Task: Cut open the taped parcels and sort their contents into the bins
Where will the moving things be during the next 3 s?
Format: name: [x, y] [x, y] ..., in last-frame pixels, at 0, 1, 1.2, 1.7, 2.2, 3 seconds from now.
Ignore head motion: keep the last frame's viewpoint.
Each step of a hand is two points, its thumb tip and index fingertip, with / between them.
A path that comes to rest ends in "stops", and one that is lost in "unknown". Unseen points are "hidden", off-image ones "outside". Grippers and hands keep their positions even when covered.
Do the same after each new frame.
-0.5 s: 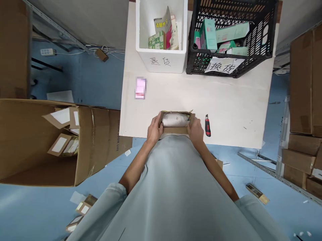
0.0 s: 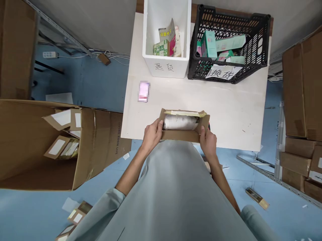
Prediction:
left hand: [162, 121]/[160, 128] [163, 121]/[163, 127] [163, 122]/[163, 127] [169, 134]/[167, 116] [165, 132]/[170, 116] [171, 133]/[169, 112]
right hand: [202, 126]/[201, 135] [192, 127]/[188, 128] [182, 131]/[177, 127] [175, 133]/[171, 116] [176, 133]/[172, 119] [171, 128]/[168, 123]

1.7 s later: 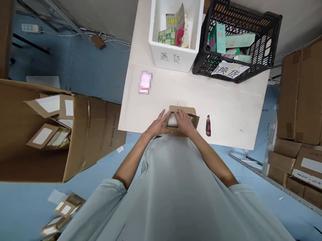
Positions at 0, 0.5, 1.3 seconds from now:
right hand: [176, 128]/[174, 111] [178, 128]/[174, 114] [173, 123]/[170, 118]

